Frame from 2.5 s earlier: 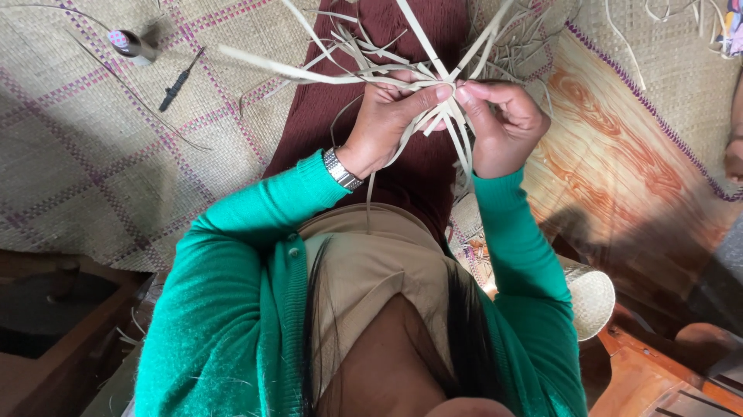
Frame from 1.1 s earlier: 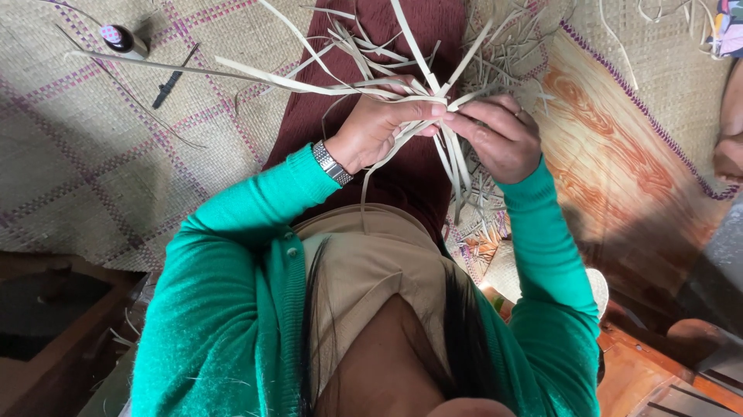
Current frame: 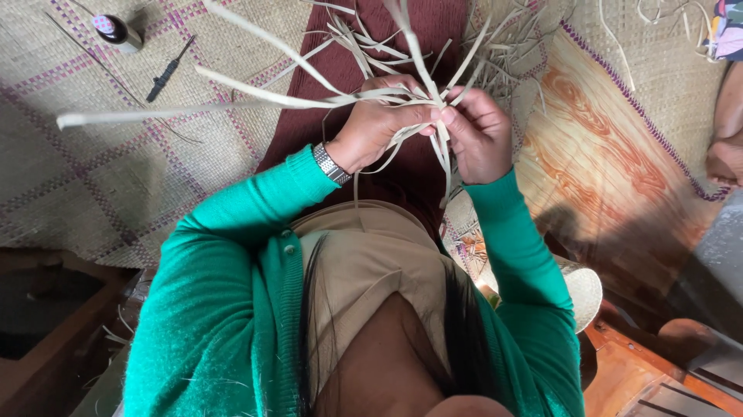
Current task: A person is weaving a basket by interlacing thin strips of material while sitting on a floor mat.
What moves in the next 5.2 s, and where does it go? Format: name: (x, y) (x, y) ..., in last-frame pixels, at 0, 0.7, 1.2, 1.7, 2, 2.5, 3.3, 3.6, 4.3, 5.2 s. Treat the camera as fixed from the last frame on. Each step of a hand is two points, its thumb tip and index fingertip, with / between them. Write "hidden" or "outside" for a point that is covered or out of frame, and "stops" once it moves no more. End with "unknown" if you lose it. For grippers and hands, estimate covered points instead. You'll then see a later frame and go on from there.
left hand: (430, 115)/(422, 102) (434, 125)/(427, 109) (429, 107)/(428, 102) (425, 106)/(432, 90) (426, 105)/(429, 101) (415, 129)/(428, 96) (424, 117)/(430, 96) (425, 104)/(430, 97) (428, 109)/(432, 102) (421, 103)/(417, 98)
right hand: (448, 116)/(451, 100) (440, 120)/(444, 108) (450, 109)/(461, 103) (451, 109)/(468, 104) (453, 108)/(471, 106) (454, 108)/(476, 109) (454, 100)/(476, 101) (455, 105)/(474, 103) (452, 106)/(473, 103) (456, 106)/(455, 82)

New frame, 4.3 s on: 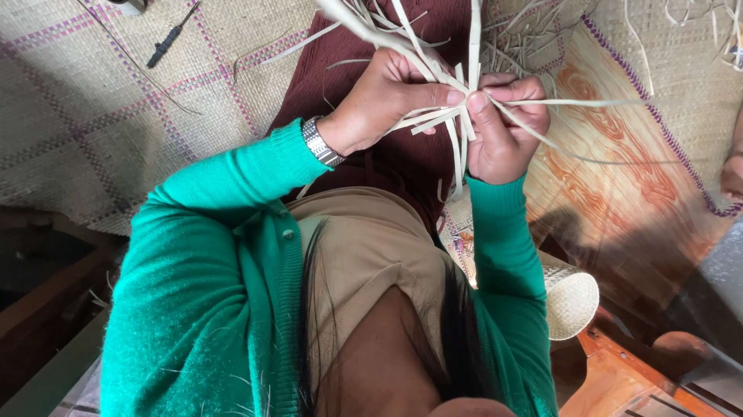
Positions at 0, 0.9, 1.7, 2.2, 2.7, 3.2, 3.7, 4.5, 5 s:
bundle of interlaced pale strips: (464, 98) (460, 91) (451, 88) (444, 33) outside (421, 47) (444, 113) (421, 80) (411, 89)
left hand: (453, 100)/(457, 94) (444, 94)/(440, 88) (438, 82)/(439, 82) (436, 25)/(435, 24) outside (424, 56)/(430, 49) (446, 119)/(451, 112) (436, 91)/(438, 84) outside
right hand: (475, 100)/(498, 99) (477, 101)/(479, 75) (465, 93)/(471, 77) (416, 124)/(418, 75) (400, 197)/(387, 128) (427, 140)/(425, 112) (464, 153)/(447, 139) (403, 126)/(433, 88) (419, 121)/(408, 133)

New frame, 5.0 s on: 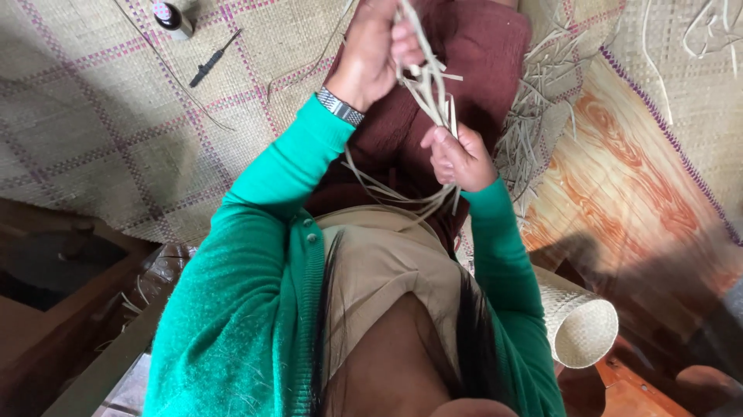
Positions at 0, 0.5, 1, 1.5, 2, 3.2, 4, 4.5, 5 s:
bundle of interlaced pale strips: (437, 102) (456, 98) (443, 99) (486, 94) (565, 107) (451, 48) (398, 86) (436, 105) (436, 105)
small cluster of short pale strips: (376, 55) (376, 55) (376, 55) (376, 55) (380, 40) (405, 110) (400, 132) hidden hidden
few long aligned pale strips: hidden hidden hidden hidden hidden hidden hidden (442, 77) (463, 68)
left hand: outside/(406, 21) (451, 39)/(456, 54) (443, 78)/(437, 84) (454, 121)/(446, 109) (350, 26)/outside (405, 113)/(417, 83) (376, 124)/(386, 128) (444, 94)/(453, 90) (467, 54)/(482, 55)
right hand: (442, 131)/(431, 142) (441, 136)/(438, 152) (450, 131)/(447, 144) (458, 108)/(456, 87) (591, 106)/(564, 133) (467, 79)/(470, 49) (414, 90)/(421, 89) (452, 103)/(449, 95) (448, 104)/(442, 104)

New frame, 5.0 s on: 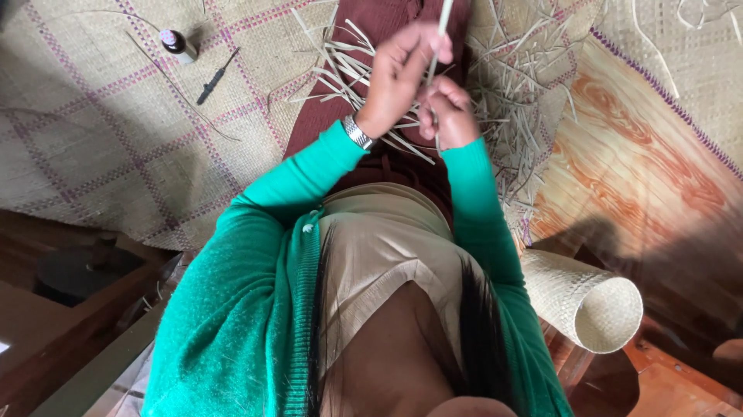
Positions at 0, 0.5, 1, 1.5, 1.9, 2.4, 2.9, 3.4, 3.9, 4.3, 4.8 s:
few long aligned pale strips: (437, 58) (430, 69) (452, 68) (446, 95) (431, 84) (439, 99) (447, 94) (349, 77) (434, 73) (374, 46) (427, 86)
left hand: (432, 43)/(448, 42) (427, 46)/(439, 32) (418, 110)/(430, 107) (398, 149)/(411, 147) (384, 134)/(396, 123) (387, 154)/(403, 138) (398, 166)/(409, 159) (349, 88)/(348, 88) (437, 66)/(434, 71) (376, 40)/(376, 38) (428, 86)/(428, 86)
right hand: (431, 96)/(425, 96) (432, 91)/(435, 69) (452, 73)/(451, 68) (467, 65)/(480, 55) (467, 44)/(481, 32) (464, 65)/(492, 42) (471, 52)/(495, 35) (408, 97)/(408, 93) (436, 89)/(428, 95) (509, 123)/(500, 113) (427, 108)/(422, 101)

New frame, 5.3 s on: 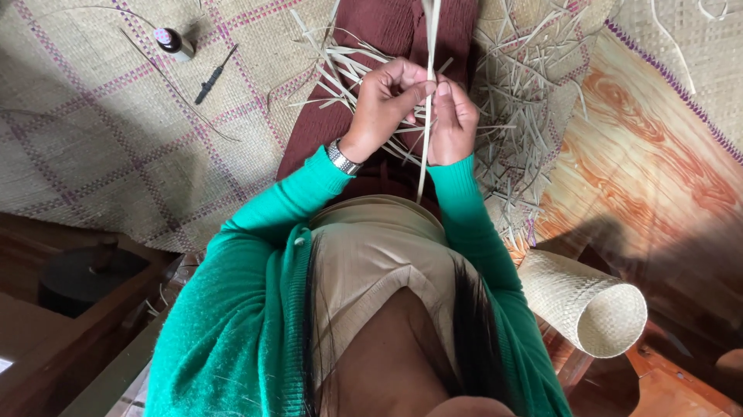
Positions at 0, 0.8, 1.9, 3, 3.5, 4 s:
few long aligned pale strips: (430, 87) (438, 85) (314, 95) (420, 103) (427, 90) (398, 80)
left hand: (428, 87)/(429, 84) (431, 103)/(436, 103) (315, 82)/(326, 80) (423, 98)/(429, 99) (432, 71)/(438, 77) (397, 55)/(407, 58)
right hand: (443, 89)/(428, 78) (449, 71)/(449, 61) unknown

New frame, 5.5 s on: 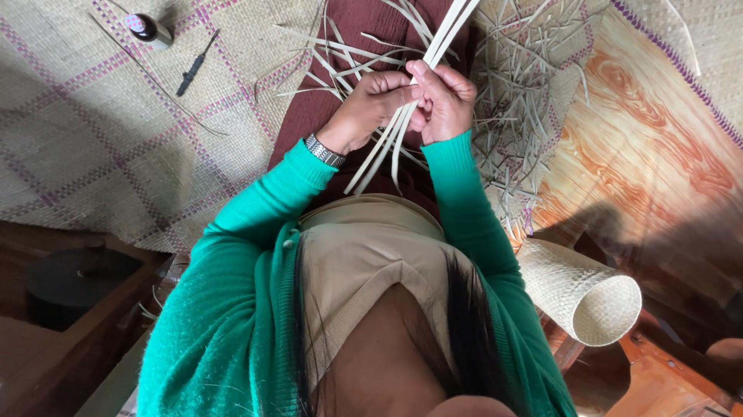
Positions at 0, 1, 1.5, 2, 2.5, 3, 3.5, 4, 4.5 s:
few long aligned pale strips: (416, 83) (417, 87) (344, 73) (331, 78) (350, 76) (392, 77) (417, 73) (419, 72) (429, 79)
single long pale strip: hidden hidden hidden hidden (422, 67) (446, 64) (434, 82) (424, 91) (425, 94)
left hand: (417, 90)/(424, 97) (426, 78)/(433, 84) (332, 33)/(339, 34) (331, 53)/(345, 56) (353, 59)/(364, 62) (395, 68)/(408, 77) (419, 60)/(431, 72) (424, 66)/(425, 77) (422, 89)/(432, 82)
right hand: (426, 70)/(421, 67) (466, 44)/(482, 36) (364, 133)/(356, 143) (437, 61)/(433, 51) (434, 60)/(430, 60) (450, 42)/(446, 39) (445, 22)/(442, 20) (436, 33)/(436, 27) outside

